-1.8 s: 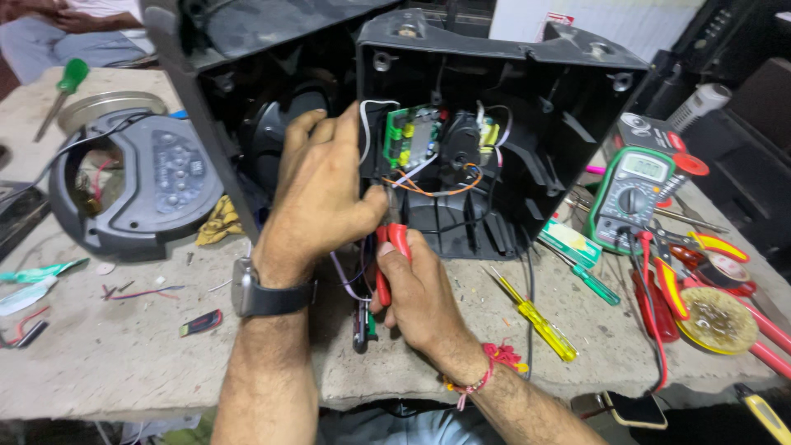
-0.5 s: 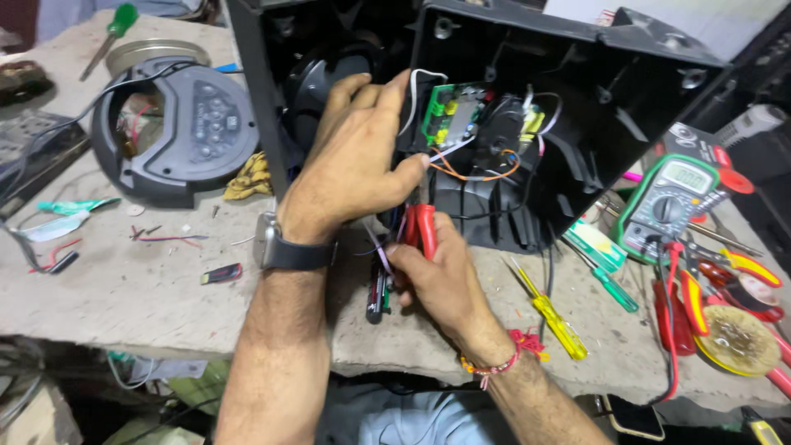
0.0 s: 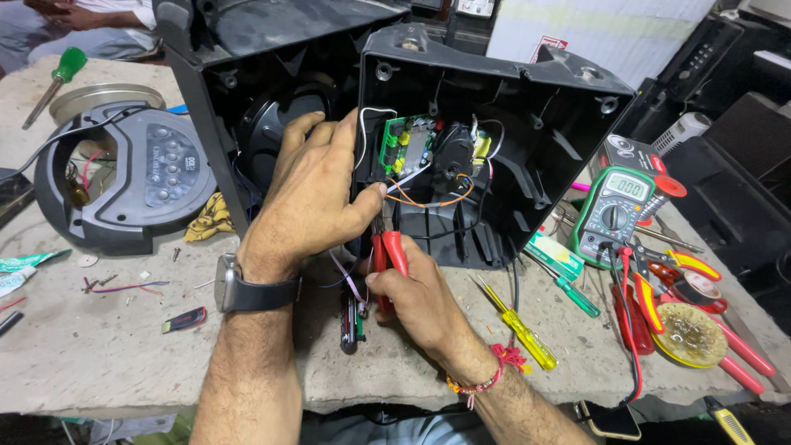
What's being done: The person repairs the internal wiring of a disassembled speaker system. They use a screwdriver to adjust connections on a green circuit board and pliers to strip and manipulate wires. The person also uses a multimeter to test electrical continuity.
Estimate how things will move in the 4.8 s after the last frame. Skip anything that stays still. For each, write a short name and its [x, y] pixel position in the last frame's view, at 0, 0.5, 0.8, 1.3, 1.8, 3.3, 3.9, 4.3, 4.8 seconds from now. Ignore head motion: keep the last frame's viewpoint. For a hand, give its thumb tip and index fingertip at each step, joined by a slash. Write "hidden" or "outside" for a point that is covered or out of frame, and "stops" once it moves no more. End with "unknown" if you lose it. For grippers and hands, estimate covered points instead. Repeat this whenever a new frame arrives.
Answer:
right hand: [374, 277]/[372, 262] [385, 280]/[381, 269] [383, 277]/[379, 267] [383, 273]/[383, 269] [370, 269]/[371, 261] [391, 276]/[376, 260] [391, 284]/[381, 271] [388, 276]/[393, 272] [389, 273]/[396, 266]

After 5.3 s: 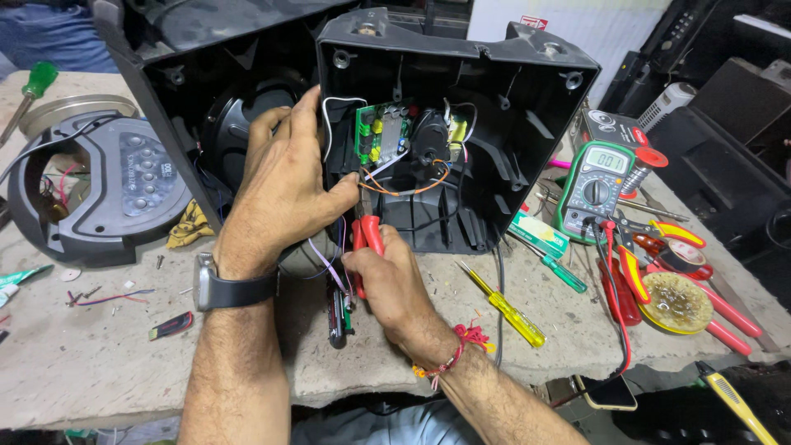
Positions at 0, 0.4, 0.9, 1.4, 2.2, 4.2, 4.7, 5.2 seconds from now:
red-handled long-nose pliers: [367, 232] [359, 226] [498, 310] [570, 288] [570, 301] stops
yellow screwdriver: [502, 304] [502, 304] [502, 304] [501, 297] [377, 193] hidden hidden [407, 216]
left hand: [354, 183]/[309, 86] [348, 176]/[316, 86] [354, 176]/[329, 122] [356, 176]/[330, 96] [345, 170]/[316, 92] unknown
right hand: [350, 255]/[357, 248] [342, 246]/[347, 236] [495, 346]/[488, 311] [507, 313]/[534, 302] [389, 206]/[400, 187] unknown

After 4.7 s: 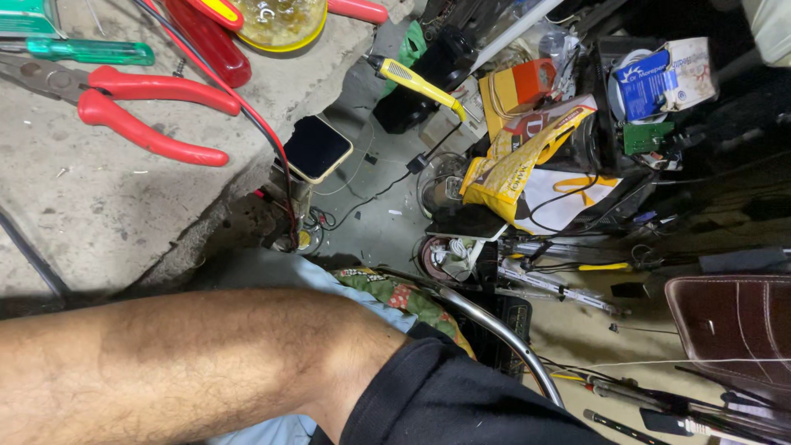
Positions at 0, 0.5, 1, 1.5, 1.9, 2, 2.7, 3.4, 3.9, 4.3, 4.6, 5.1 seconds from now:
yellow screwdriver: hidden hidden hidden hidden hidden hidden hidden hidden hidden outside [87, 52] outside

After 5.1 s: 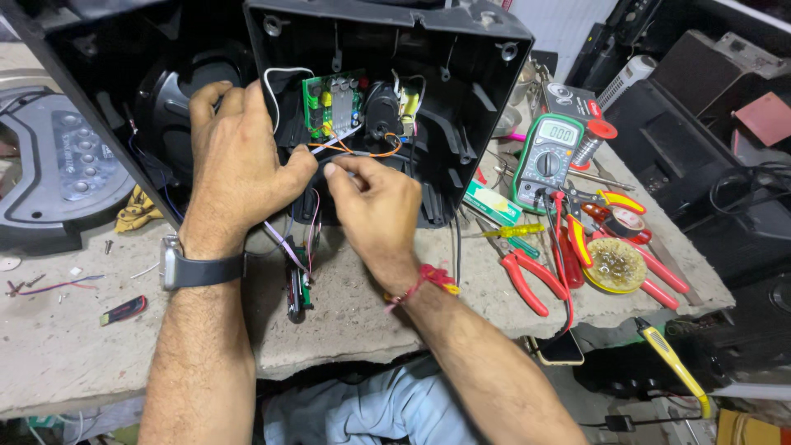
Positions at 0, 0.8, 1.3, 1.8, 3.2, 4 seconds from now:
right hand: [332, 168]/[339, 161] [297, 135]/[308, 126] unknown

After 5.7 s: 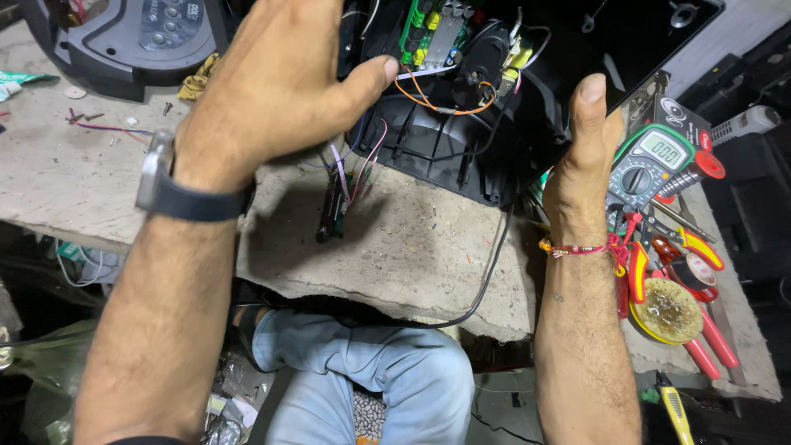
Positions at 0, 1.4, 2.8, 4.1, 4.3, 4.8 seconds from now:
black speaker housing half with circuit board: [519, 80] [496, 75] [474, 80] [488, 75] [491, 67] [505, 58]
slim black display module with green board: [332, 208] [332, 208] [332, 208] [320, 197] stops
left hand: [378, 63]/outside [395, 217]/[390, 208] [288, 325]/[286, 324] [299, 248]/[296, 166] [318, 256]/[327, 141] [325, 256]/[309, 120]
right hand: [591, 83]/[574, 95] [548, 101]/[581, 46] [554, 98]/[539, 95] [538, 95]/[563, 52] [544, 89]/[555, 65] [611, 93]/[613, 66]

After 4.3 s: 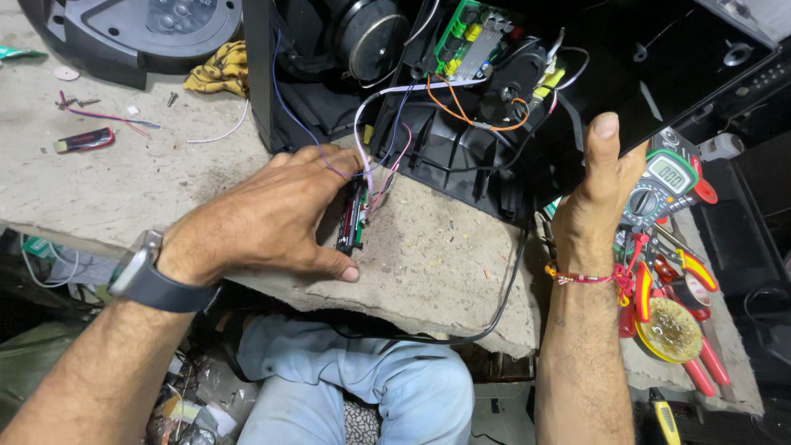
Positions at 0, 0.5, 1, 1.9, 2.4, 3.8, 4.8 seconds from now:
black speaker housing half with circuit board: [538, 93] [552, 83] [569, 94] [575, 94] [573, 99] [637, 106] [630, 109]
black speaker housing half with woofer: [334, 62] [334, 62] [334, 62] [334, 62] [334, 62] outside outside
slim black display module with green board: [353, 216] [360, 219] [328, 220] [324, 200] [328, 204] [357, 203] [357, 203]
left hand: [350, 277]/[366, 155] [374, 284]/[364, 136] [344, 290]/[309, 140] [346, 256]/[291, 119] [369, 237]/[323, 127] [340, 29]/outside [329, 25]/outside
right hand: [606, 124]/[604, 97] [671, 133]/[656, 102] [661, 166]/[618, 172] [622, 178]/[632, 161] [613, 193]/[629, 173] [612, 195]/[671, 160] [629, 203]/[668, 164]

